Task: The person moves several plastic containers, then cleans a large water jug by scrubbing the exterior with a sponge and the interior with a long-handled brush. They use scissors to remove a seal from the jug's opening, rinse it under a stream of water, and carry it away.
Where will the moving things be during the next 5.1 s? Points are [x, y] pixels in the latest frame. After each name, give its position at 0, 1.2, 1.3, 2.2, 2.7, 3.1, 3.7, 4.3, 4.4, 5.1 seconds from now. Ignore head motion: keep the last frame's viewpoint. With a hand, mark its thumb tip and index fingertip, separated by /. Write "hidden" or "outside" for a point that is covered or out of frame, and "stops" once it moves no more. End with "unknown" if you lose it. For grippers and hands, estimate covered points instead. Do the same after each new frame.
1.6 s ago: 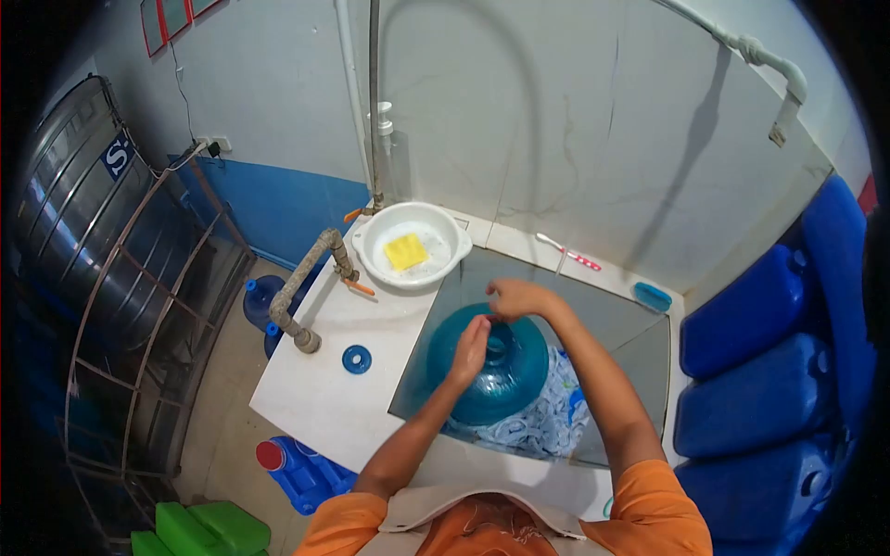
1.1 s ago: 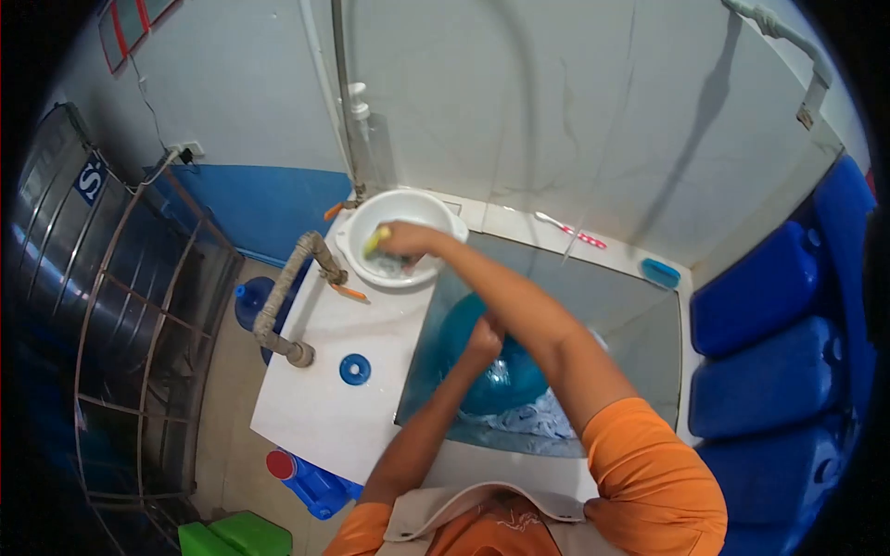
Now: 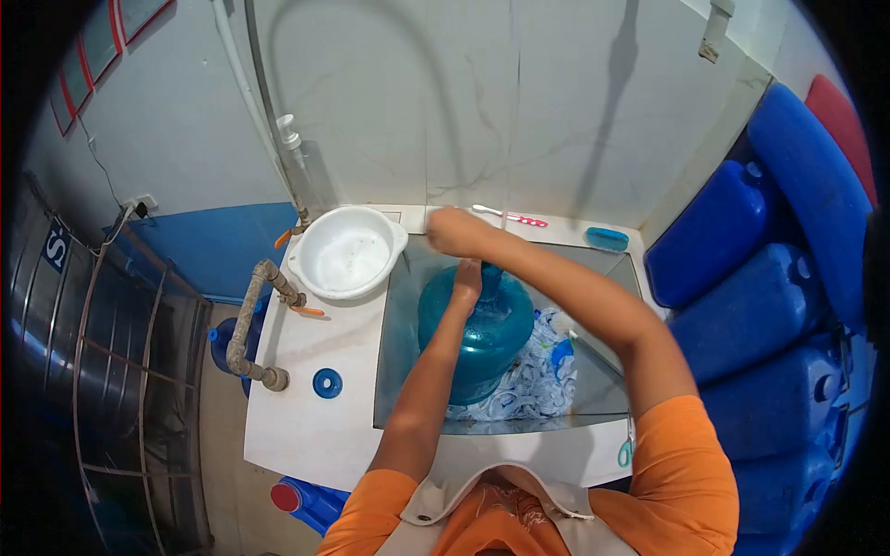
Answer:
large teal water jug: [477, 329] [486, 333] [488, 331] [490, 331] [490, 329] [486, 329] [483, 334] [493, 357] [496, 361] [508, 365]
long-handled bottle brush: hidden [602, 350] [602, 350] [645, 341] [597, 366] [597, 366] [597, 366] [597, 366] [608, 378] [652, 361]
left hand: [482, 248]/[485, 245] [490, 258]/[500, 254] [492, 256]/[501, 253] [500, 252]/[506, 250] [496, 249]/[505, 248] [493, 249]/[499, 257] [471, 243]/[469, 247] [512, 337]/[491, 306] [511, 346]/[490, 313] [515, 319]/[515, 312]
right hand: [436, 245]/[432, 239] [552, 264]/[556, 269] [589, 314]/[590, 314] [638, 338]/[637, 337] [503, 235]/[504, 234] [499, 235]/[496, 242] [481, 263]/[506, 247] [553, 328]/[559, 319] [587, 366]/[590, 359] [647, 367]/[635, 372]

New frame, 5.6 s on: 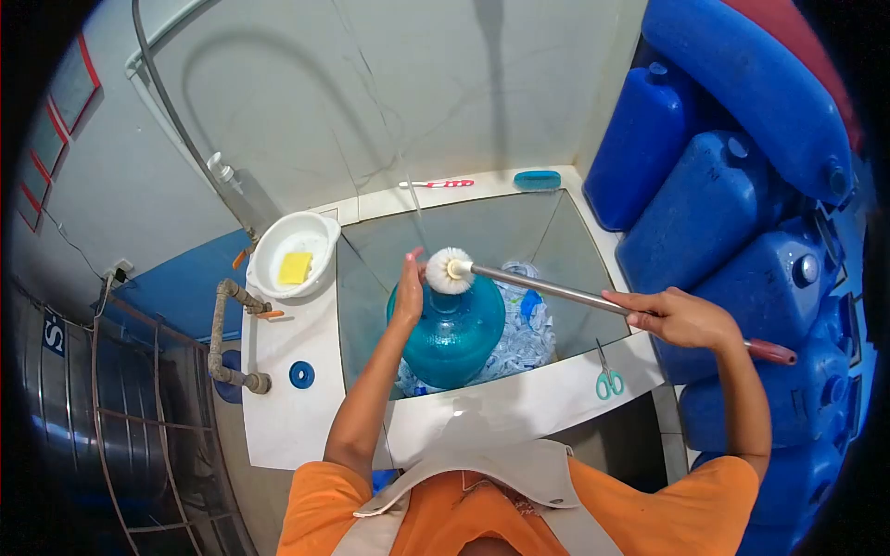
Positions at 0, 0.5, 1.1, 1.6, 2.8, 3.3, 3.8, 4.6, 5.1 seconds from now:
large teal water jug: [448, 327] [444, 326] [428, 322] [443, 333] [452, 342] [529, 419] [569, 437] [562, 440] [554, 432]
long-handled bottle brush: [605, 303] [547, 188] [522, 211] [584, 246] [501, 307] [644, 548] outside outside outside
left hand: [413, 249]/[434, 246] [481, 227]/[469, 264] [467, 241]/[459, 266] [470, 258]/[467, 281] [497, 313]/[484, 287] [641, 487]/[663, 474] [628, 524]/[656, 513] [630, 524]/[658, 516] [623, 518]/[651, 506]
right hand: [634, 316]/[611, 289] [592, 199]/[558, 201] [578, 228]/[545, 227] [575, 251]/[549, 246] [512, 315]/[516, 301] [666, 522]/[678, 496] [647, 555]/[657, 539] [659, 528]/[667, 527] [653, 532]/[649, 542]

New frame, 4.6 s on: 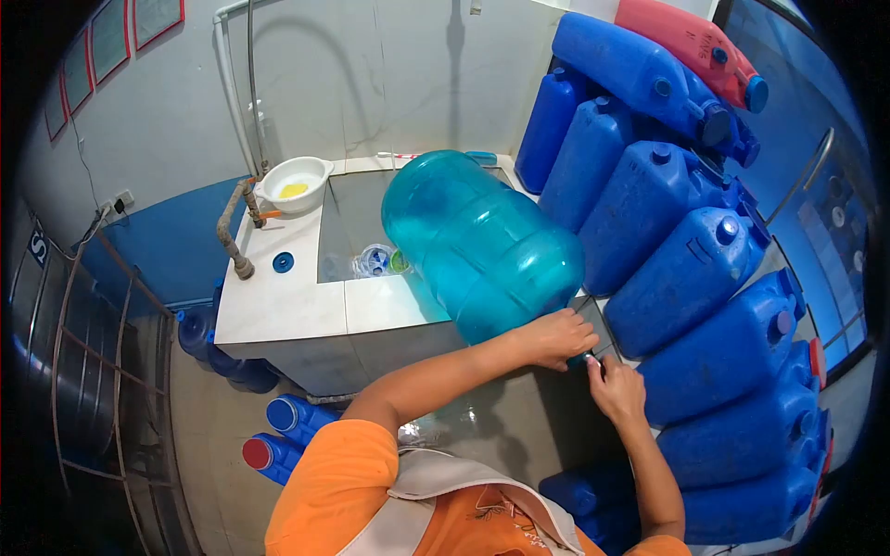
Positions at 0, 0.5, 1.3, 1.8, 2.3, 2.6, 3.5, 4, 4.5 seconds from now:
large teal water jug: [481, 247] [475, 241] [481, 234] [466, 243] [455, 239] [467, 236] [467, 236] [481, 239] [486, 228]
long-handled bottle brush: [591, 360] [578, 358] [565, 375] [553, 379] [540, 392] [545, 389] [540, 382] [552, 399] [554, 387]
left hand: [565, 363]/[587, 339] [556, 355]/[578, 332] [543, 359]/[571, 339] [529, 362]/[553, 343] [513, 362]/[538, 345] [520, 368]/[545, 353] [521, 368]/[547, 350] [523, 368]/[549, 351] [532, 327]/[554, 310]
right hand: [596, 361]/[605, 366] [590, 361]/[592, 384] [605, 426]/[611, 442] [575, 392]/[571, 420] [588, 441]/[587, 462] [580, 438]/[574, 458] [560, 385]/[560, 407] [583, 464]/[574, 486] [597, 486]/[589, 504]

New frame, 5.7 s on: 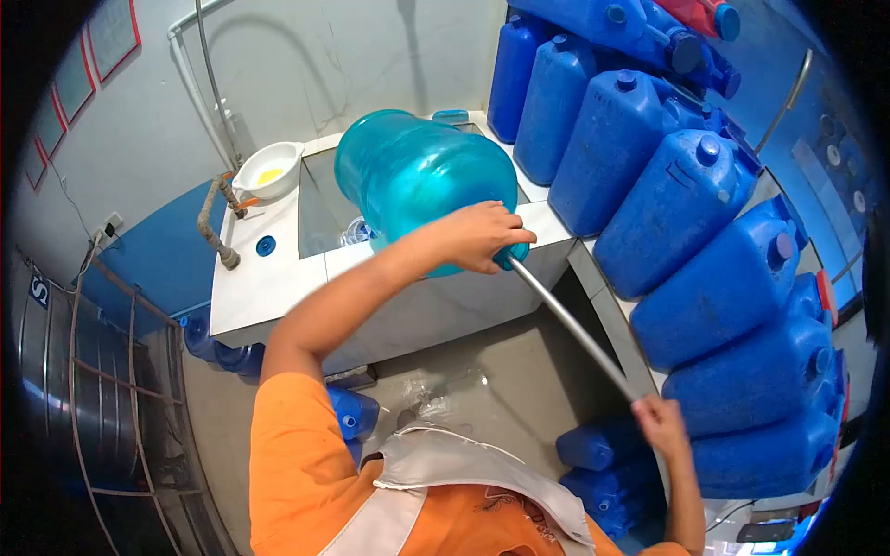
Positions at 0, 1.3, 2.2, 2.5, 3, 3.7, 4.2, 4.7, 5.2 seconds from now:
large teal water jug: [426, 181] [428, 188] [413, 192] [421, 186] [430, 184] [431, 184] [436, 180] [445, 179] [461, 191]
long-handled bottle brush: [560, 311] [549, 310] [534, 300] [533, 322] [548, 296] [530, 292] [534, 284] [556, 295] [539, 321]
left hand: [496, 267]/[530, 241] [503, 291]/[537, 274] [495, 297]/[520, 275] [499, 278]/[518, 259] [514, 273]/[527, 253] [515, 281]/[529, 260] [516, 276]/[533, 254] [526, 275]/[556, 254] [543, 300]/[548, 292]
right hand: [636, 404]/[642, 416] [608, 364]/[622, 372] [560, 327]/[578, 332] [589, 394]/[589, 412] [618, 365]/[612, 330] [541, 311]/[543, 284] [548, 310]/[551, 281] [599, 369]/[601, 343] [532, 326]/[537, 325]

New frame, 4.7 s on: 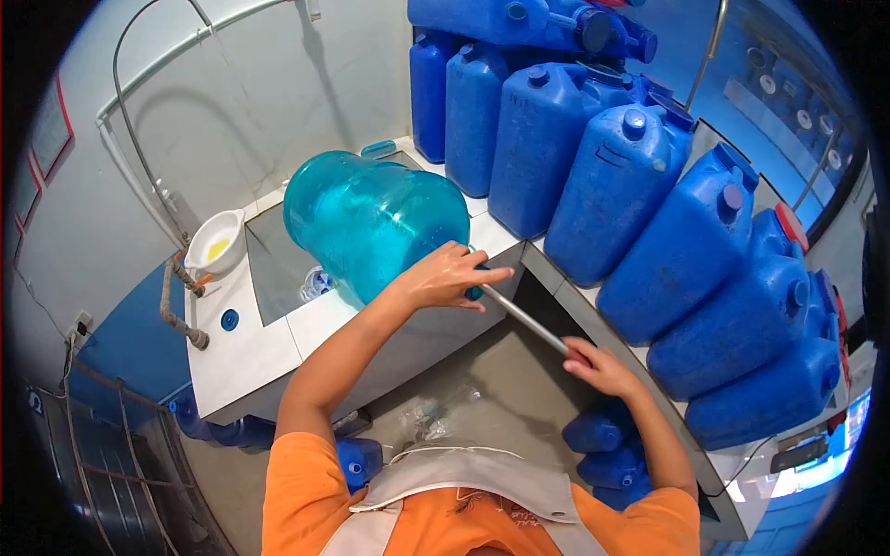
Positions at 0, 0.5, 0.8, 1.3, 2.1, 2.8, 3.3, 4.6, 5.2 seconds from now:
large teal water jug: [377, 225] [395, 231] [399, 239] [410, 237] [411, 238] [398, 237] [394, 237] [357, 193] [289, 183]
long-handled bottle brush: [512, 309] [499, 336] [509, 356] [513, 360] [516, 359] [541, 409] [546, 372] [555, 318] [473, 214]
left hand: [477, 298]/[501, 271] [501, 315]/[503, 307] [502, 334]/[503, 328] [511, 346]/[514, 336] [515, 357]/[527, 340] [505, 356]/[518, 339] [508, 354]/[521, 335] [489, 201]/[494, 149] [277, 157]/[261, 144]
right hand: [572, 368]/[568, 342] [497, 343]/[502, 340] [513, 363]/[523, 377] [525, 374]/[529, 387] [513, 360]/[517, 373] [520, 360]/[523, 378] [533, 364]/[537, 381] [549, 317]/[548, 310] [397, 199]/[393, 196]

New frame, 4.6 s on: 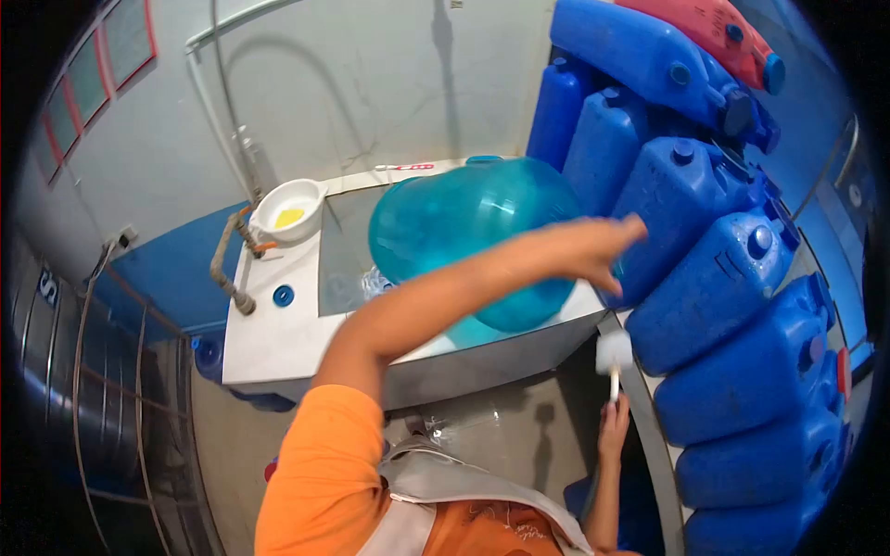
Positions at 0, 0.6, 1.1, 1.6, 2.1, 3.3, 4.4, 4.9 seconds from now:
large teal water jug: [476, 229] [393, 184] [417, 170] [474, 210] [487, 235] [420, 245] [423, 221] [416, 222]
long-handled bottle brush: [613, 396] [568, 265] [555, 263] stops
left hand: [615, 289]/[637, 233] [386, 150]/[369, 128] [300, 118]/[294, 120] [417, 241]/[422, 242] [437, 260]/[447, 264] [243, 238]/[246, 233] [433, 198]/[434, 187] [420, 193]/[415, 179]
right hand: [613, 400]/[613, 392] [496, 225]/[491, 219] [481, 210]/[471, 218] [527, 150]/[525, 164] [514, 169]/[527, 183] [442, 205]/[458, 200] [385, 162]/[384, 169] [388, 163]/[385, 169]

